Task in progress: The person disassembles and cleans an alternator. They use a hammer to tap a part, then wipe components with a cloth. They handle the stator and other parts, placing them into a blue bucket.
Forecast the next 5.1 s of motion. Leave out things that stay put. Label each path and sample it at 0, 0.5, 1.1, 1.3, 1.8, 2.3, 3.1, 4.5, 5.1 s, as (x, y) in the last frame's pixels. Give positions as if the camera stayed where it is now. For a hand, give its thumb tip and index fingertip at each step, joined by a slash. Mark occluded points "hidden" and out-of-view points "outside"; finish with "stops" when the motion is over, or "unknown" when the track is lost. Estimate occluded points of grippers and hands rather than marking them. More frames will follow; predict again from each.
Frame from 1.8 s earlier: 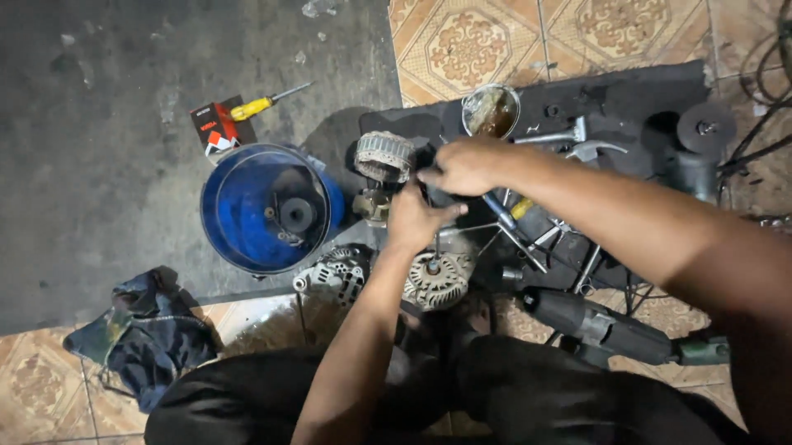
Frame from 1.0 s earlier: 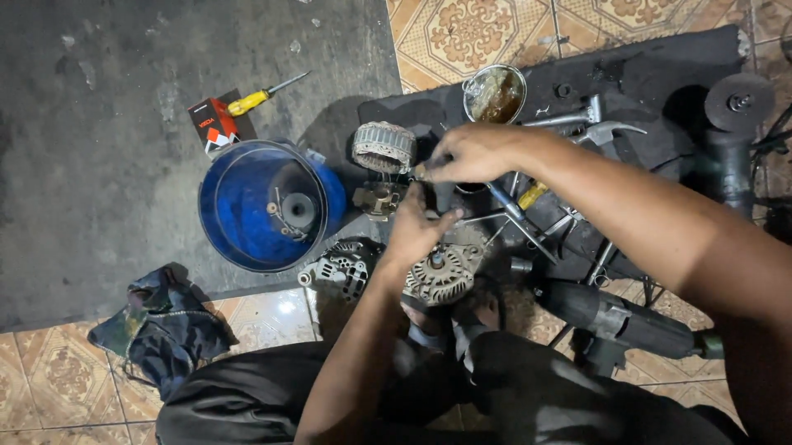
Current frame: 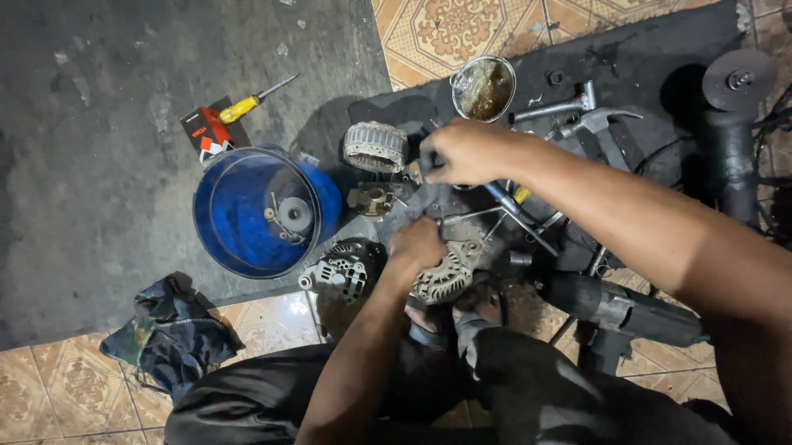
claw hammer: (611, 146) (611, 146) (611, 146) (611, 146) (611, 146) (611, 146) (611, 146) (674, 177) (482, 282)
long black-handled screwdriver: (433, 163) (471, 133) (648, 132) (651, 119) (659, 107) (668, 92) stops
small black and silver pulley: (422, 220) (412, 224) (408, 217) (407, 214) (239, 235) (251, 282) stops
alternator front housing: (443, 274) (443, 274) (443, 274) (443, 274) (443, 274) (440, 262) (416, 266) (443, 272) (431, 261)
alternator rotor: hidden hidden hidden hidden hidden hidden (421, 281) (438, 267) (433, 257)
left hand: (440, 248)/(429, 241) (429, 240)/(407, 247) (412, 226)/(404, 223) (426, 235)/(412, 224) (259, 235)/(235, 231) (428, 267)/(420, 224) (420, 270)/(409, 240) (426, 295)/(405, 238) (442, 289)/(398, 233)
right hand: (434, 190)/(443, 173) (490, 114)/(483, 93) (694, 125)/(697, 104) (705, 119)/(705, 106) (613, 186)/(614, 180) (623, 294)/(632, 266) (483, 340)/(484, 307) (622, 221)/(662, 197) (516, 301)/(534, 279)

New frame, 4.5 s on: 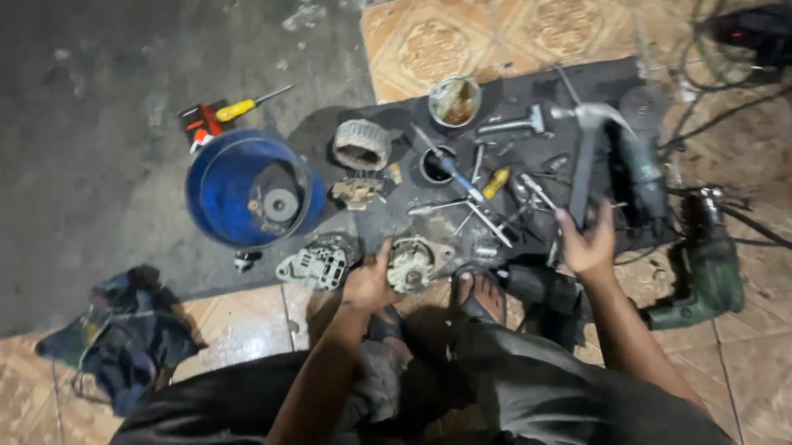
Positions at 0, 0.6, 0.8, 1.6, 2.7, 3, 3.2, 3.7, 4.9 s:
claw hammer: (584, 167) (457, 257) (485, 269) (463, 259) (473, 250) (513, 258) (461, 243) (503, 254) (477, 262)
alternator front housing: (417, 263) (407, 255) (411, 250) (413, 255) (413, 250) (418, 247) (413, 254) (416, 248) (415, 258)
alternator rotor: (411, 266) (406, 257) (407, 255) (412, 256) (412, 253) (417, 250) (411, 256) (414, 251) (413, 259)
left hand: (399, 293)/(382, 238) (414, 286)/(375, 237) (416, 286)/(377, 237) (419, 288)/(379, 239) (422, 282)/(383, 233) (419, 285)/(380, 239) stops
right hand: (555, 215)/(580, 197) (478, 292)/(492, 272) (495, 281)/(484, 273) (484, 295)/(501, 282) (490, 283)/(511, 284) (491, 282)/(502, 264) (483, 283)/(502, 276) (490, 286)/(499, 277) (496, 284)/(513, 289)

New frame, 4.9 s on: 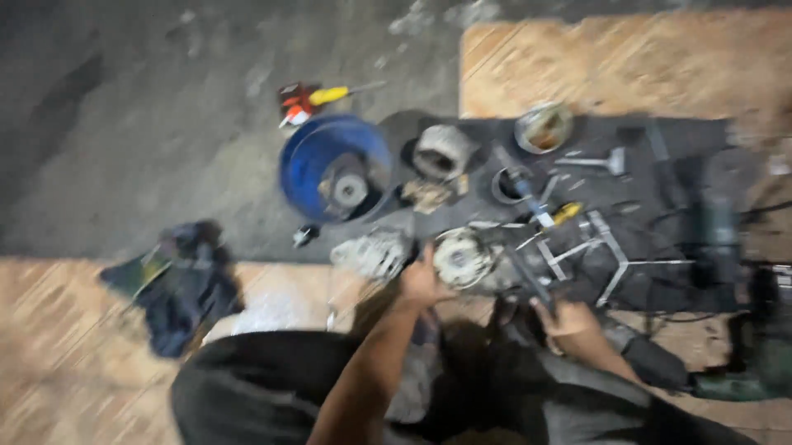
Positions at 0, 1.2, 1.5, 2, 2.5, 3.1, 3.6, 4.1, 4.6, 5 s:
claw hammer: (527, 274) (518, 278) (575, 285) (508, 269) (525, 264) (540, 278) (534, 294) (521, 258) (511, 263) (520, 264)
right hand: (541, 300)/(555, 309) (527, 310)/(541, 295) (554, 305)/(551, 300) (522, 290)/(539, 282) (527, 288)/(539, 288) (537, 306)/(554, 295) (536, 305)/(557, 298) (528, 293)/(547, 284) (525, 286)/(541, 281) (526, 291)/(546, 290)

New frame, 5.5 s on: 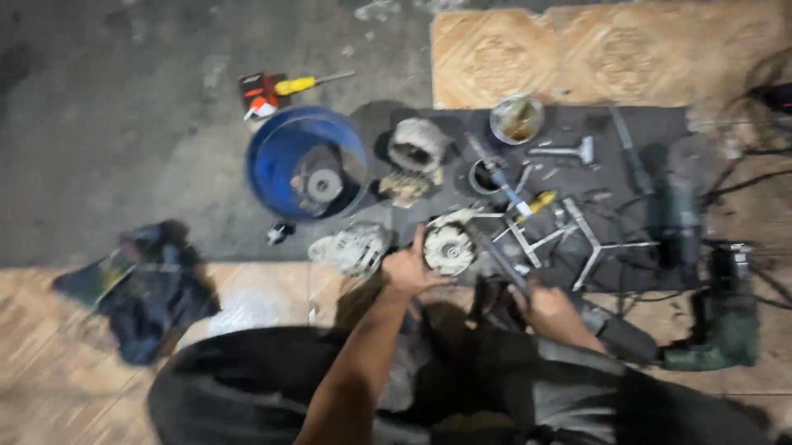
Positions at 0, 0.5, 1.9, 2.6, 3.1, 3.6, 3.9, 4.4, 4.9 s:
claw hammer: (502, 262) (522, 274) (518, 258) (539, 270) (522, 288) (532, 287) (553, 290) (565, 277) (538, 295)
alternator front housing: (449, 244) (445, 240) (463, 262) (433, 247) (444, 254) (467, 256) (469, 254) (465, 245) (467, 260)
alternator rotor: (449, 250) (445, 246) (457, 257) (436, 244) (438, 252) (447, 232) (451, 230) (443, 220) (452, 238)
left hand: (452, 283)/(418, 226) (452, 275)/(430, 221) (461, 294)/(442, 233) (448, 280)/(400, 245) (440, 281)/(430, 221) (461, 258)/(432, 205) (464, 257)/(432, 202) (458, 254)/(425, 206) (463, 264)/(435, 207)
right hand: (515, 299)/(529, 291) (528, 311)/(542, 298) (531, 293)/(549, 311) (541, 315)/(532, 317) (528, 335)/(530, 323) (566, 324)/(580, 321) (572, 323)/(594, 304) (573, 318)/(582, 316) (561, 329)/(569, 324)

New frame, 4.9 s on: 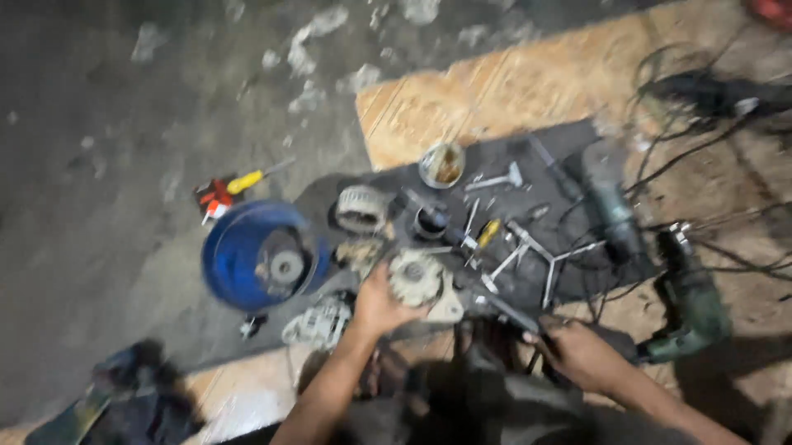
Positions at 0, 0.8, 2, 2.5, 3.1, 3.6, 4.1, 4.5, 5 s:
claw hammer: (507, 311) (525, 301) (508, 239) (546, 156) (529, 267) (681, 274) (571, 265) (557, 284) (554, 401)
alternator front housing: (433, 294) (434, 297) (428, 277) (508, 266) (419, 271) (432, 270) (344, 310) stops
alternator rotor: (415, 277) (406, 279) (400, 264) (469, 280) (382, 266) (393, 259) (382, 253) (390, 266) (414, 302)
left hand: (430, 298)/(393, 253) (423, 297)/(382, 252) (399, 272)/(390, 274) (474, 350)/(417, 256) (410, 296)/(364, 244) (418, 300)/(371, 245) (402, 278)/(388, 252) (380, 285)/(370, 269) (376, 306)/(394, 272)
right hand: (534, 338)/(543, 333) (544, 331)/(557, 324) (473, 321)/(498, 281) (542, 295)/(506, 263) (558, 310)/(559, 300) (629, 334)/(617, 316) (594, 313)/(600, 330) (571, 325)/(581, 318) (675, 369)/(492, 270)

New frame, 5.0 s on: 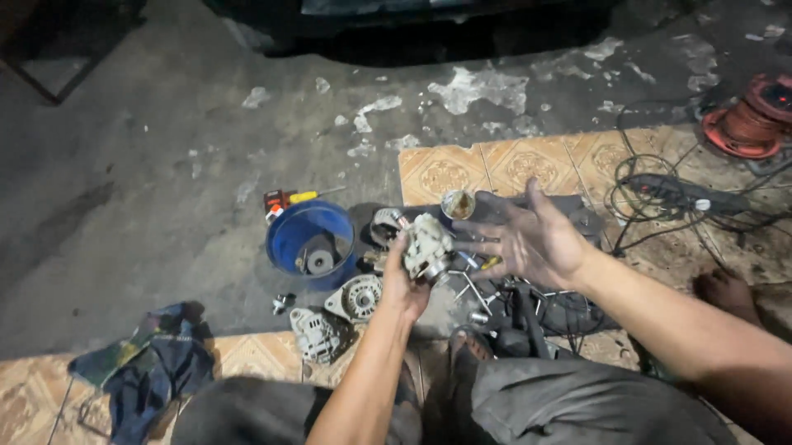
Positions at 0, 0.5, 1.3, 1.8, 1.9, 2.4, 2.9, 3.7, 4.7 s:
alternator rotor: (424, 246) (437, 259) (426, 255) (458, 244) (460, 245) (451, 248) (429, 241) (428, 252) (439, 223)
left hand: (405, 224)/(412, 232) (413, 232)/(433, 237) (375, 230)/(420, 238) (422, 239)/(434, 245) (427, 246)/(428, 246) (471, 296)/(457, 241) (453, 271)/(424, 232) (422, 259)/(427, 238) (436, 245)/(424, 237)
right hand: (545, 171)/(478, 195) (521, 198)/(482, 211) (487, 247)/(460, 213) (448, 265)/(460, 226) (458, 258)/(466, 220) (442, 273)/(464, 207) (475, 254)/(476, 229) (458, 282)/(438, 232) (435, 260)/(446, 199)

